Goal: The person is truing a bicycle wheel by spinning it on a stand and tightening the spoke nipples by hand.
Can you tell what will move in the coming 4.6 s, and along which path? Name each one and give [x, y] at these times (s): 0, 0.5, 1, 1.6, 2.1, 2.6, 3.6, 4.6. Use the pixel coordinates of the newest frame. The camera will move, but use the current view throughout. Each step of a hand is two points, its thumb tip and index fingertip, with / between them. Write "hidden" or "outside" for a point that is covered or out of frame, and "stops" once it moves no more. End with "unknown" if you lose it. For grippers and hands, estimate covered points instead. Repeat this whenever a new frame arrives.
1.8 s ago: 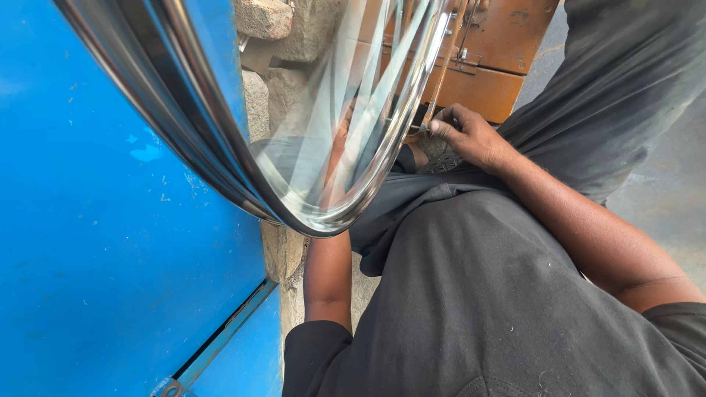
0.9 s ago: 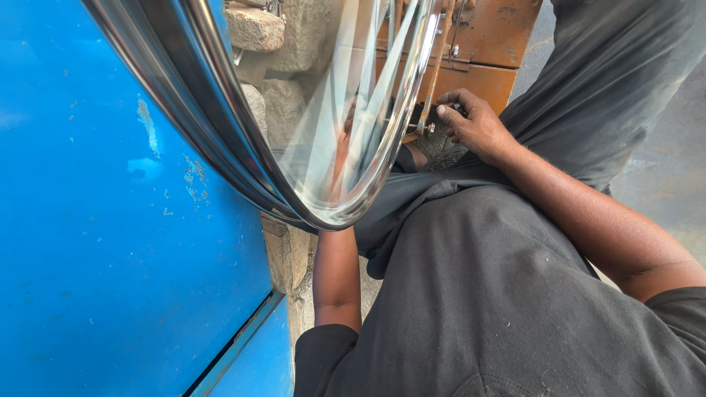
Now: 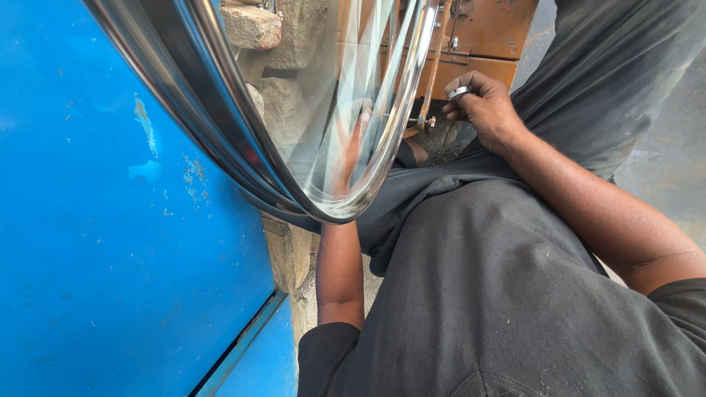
chrome spoked bicycle wheel: [303, 101] [303, 101] [301, 92] [305, 84] [311, 77] [316, 86] stops
round metal spoke wrench: [458, 93] [458, 90] [462, 89] [459, 95] [433, 97] [411, 107] [403, 111] [402, 115]
left hand: [364, 119]/[364, 103] [392, 160]/[373, 133] [406, 162]/[377, 140] [392, 185]/[359, 165] [376, 202]/[356, 181] [373, 103]/[379, 75] [406, 59]/[409, 28] [407, 58]/[410, 28]
right hand: [456, 93]/[449, 89] [463, 95]/[456, 69] [462, 86]/[461, 69] [459, 89]/[456, 79] [439, 97]/[437, 85] [411, 104]/[409, 91] [406, 110]/[403, 98] [400, 122]/[397, 91]

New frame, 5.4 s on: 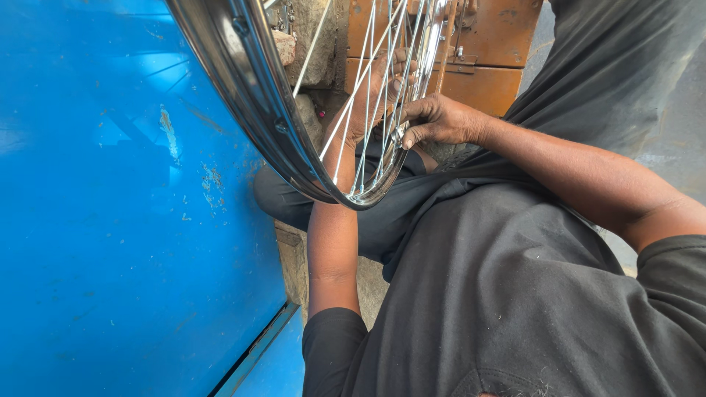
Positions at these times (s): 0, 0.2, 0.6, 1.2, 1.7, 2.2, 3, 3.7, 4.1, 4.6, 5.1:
round metal spoke wrench: [402, 130] [400, 131] [399, 127] [414, 112] [411, 106] [409, 104] [407, 111] [414, 100] [407, 107] stops
left hand: [388, 74]/[386, 49] [377, 85]/[374, 61] [373, 98]/[369, 76] [369, 104]/[366, 83] [369, 107]/[368, 87] [369, 105]/[369, 87] [371, 105]/[374, 90] [373, 108]/[376, 97] [370, 110]/[374, 99] [369, 108]/[376, 99] [387, 86]/[397, 80]
right hand: [406, 144]/[393, 130] [401, 150]/[392, 125] [390, 149]/[394, 122] [423, 105]/[421, 97] [411, 113]/[418, 100] [401, 112]/[417, 98] [403, 118]/[405, 96] [423, 92]/[419, 86] [412, 98]/[407, 96] [412, 119]/[401, 95] [410, 108]/[418, 96]

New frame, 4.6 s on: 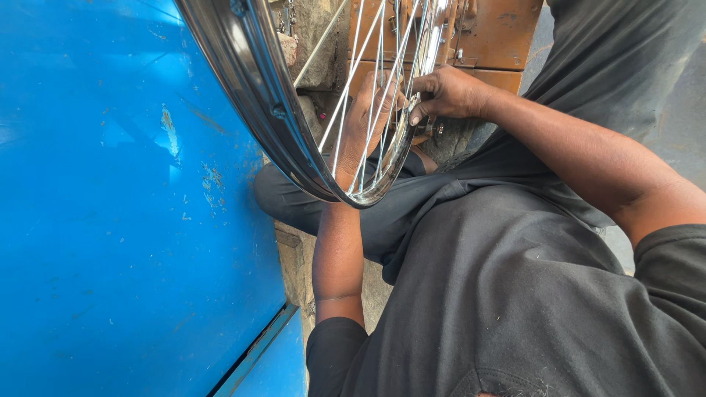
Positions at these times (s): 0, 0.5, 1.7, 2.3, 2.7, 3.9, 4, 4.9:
chrome spoked bicycle wheel: [328, 95] [327, 93] [323, 96] [314, 96] [311, 97] [301, 101] [299, 98] [307, 89]
round metal spoke wrench: [411, 108] [409, 111] [447, 78] [456, 85] [459, 85] [461, 87] [461, 89] [415, 106]
left hand: [370, 110]/[377, 101] [388, 87]/[398, 81] [377, 78]/[386, 62] [300, 106]/[340, 63] [303, 129]/[325, 124] [412, 163]/[387, 147] [408, 167]/[384, 150] [343, 203]/[335, 156]
right hand: [413, 121]/[402, 97] [410, 110]/[418, 97] [459, 83]/[451, 67] [466, 88]/[458, 72] [468, 86]/[459, 72] [472, 88]/[461, 74] [472, 88]/[461, 74] [420, 103]/[416, 91]

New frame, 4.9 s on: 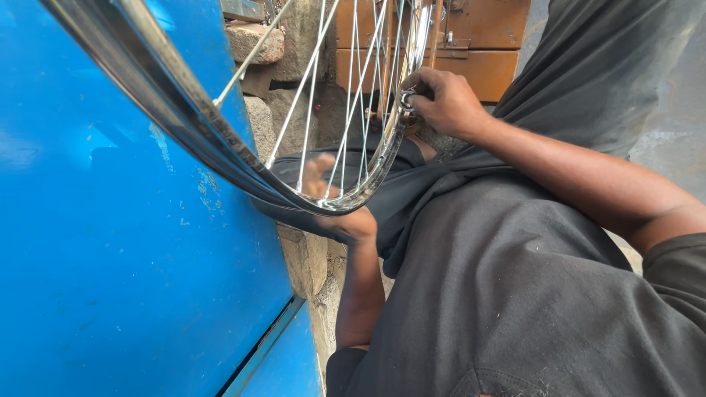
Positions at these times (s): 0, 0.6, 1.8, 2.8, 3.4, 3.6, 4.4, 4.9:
chrome spoked bicycle wheel: [289, 97] [290, 82] [305, 91] [308, 98] [313, 100] [311, 101] [319, 105] [317, 104]
round metal spoke wrench: [408, 100] [400, 99] [402, 102] hidden [419, 97] [404, 122] [394, 133] [391, 135]
left hand: [333, 212]/[324, 162] [359, 134]/[368, 93] [367, 131]/[376, 95] [367, 131]/[374, 97] [373, 128]/[378, 95] stops
right hand: [413, 98]/[409, 85] [401, 108]/[409, 94] [402, 107]/[402, 98] [398, 110]/[408, 104] [416, 86]/[421, 82] [406, 117]/[406, 111] [395, 128]/[396, 125] [401, 140]/[384, 132]

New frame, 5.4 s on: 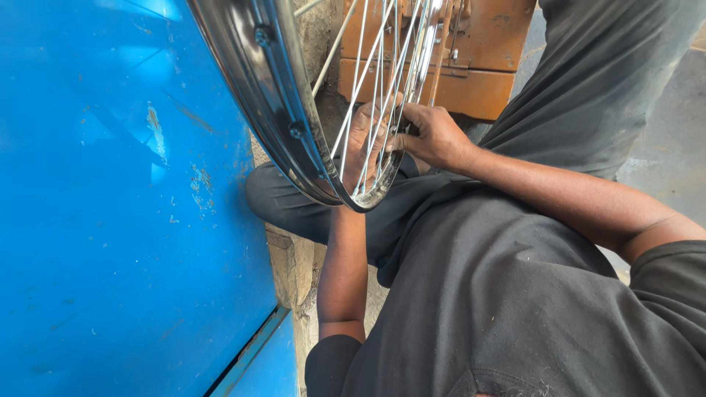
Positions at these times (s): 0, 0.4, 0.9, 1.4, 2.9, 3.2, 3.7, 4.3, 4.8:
chrome spoked bicycle wheel: [327, 96] [319, 97] [323, 91] [324, 92] [319, 88] [311, 88] [307, 83] stops
round metal spoke wrench: [394, 132] [433, 99] [410, 99] [407, 107] [451, 79] [455, 73] [466, 85] [462, 87] [460, 91]
left hand: [385, 127]/[394, 102] [374, 129]/[383, 93] [350, 112]/[371, 83] [360, 106]/[375, 90] [235, 106]/[233, 43] [281, 97]/[288, 54] [340, 117]/[348, 105] [368, 142]/[357, 131] [374, 135]/[363, 118]
right hand: [390, 149]/[393, 123] [439, 97]/[434, 83] [416, 93]/[417, 88] [405, 111]/[407, 95] [450, 80]/[445, 66] [462, 77]/[460, 54] [466, 78]/[463, 67] [462, 81]/[459, 72] [461, 81]/[456, 77]

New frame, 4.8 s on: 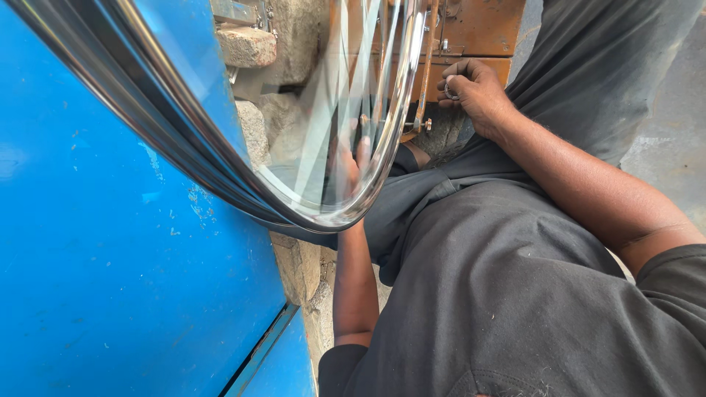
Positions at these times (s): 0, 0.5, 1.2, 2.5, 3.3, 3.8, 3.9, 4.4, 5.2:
round metal spoke wrench: [451, 88] [452, 88] [449, 89] hidden hidden hidden hidden hidden [389, 120]
left hand: [365, 141]/[354, 123] [385, 156]/[355, 131] [366, 128]/[351, 114] [400, 159]/[371, 138] [407, 162]/[377, 146] [405, 162]/[376, 142] [407, 162]/[376, 143] [407, 162]/[375, 143] [353, 134]/[359, 124]
right hand: [451, 79]/[446, 74] [450, 80]/[446, 75] [449, 82]/[444, 77] [430, 108]/[438, 117] [423, 125]/[429, 125] [423, 124]/[429, 125] [424, 123]/[430, 124] [426, 112]/[432, 116] [393, 116]/[392, 105]

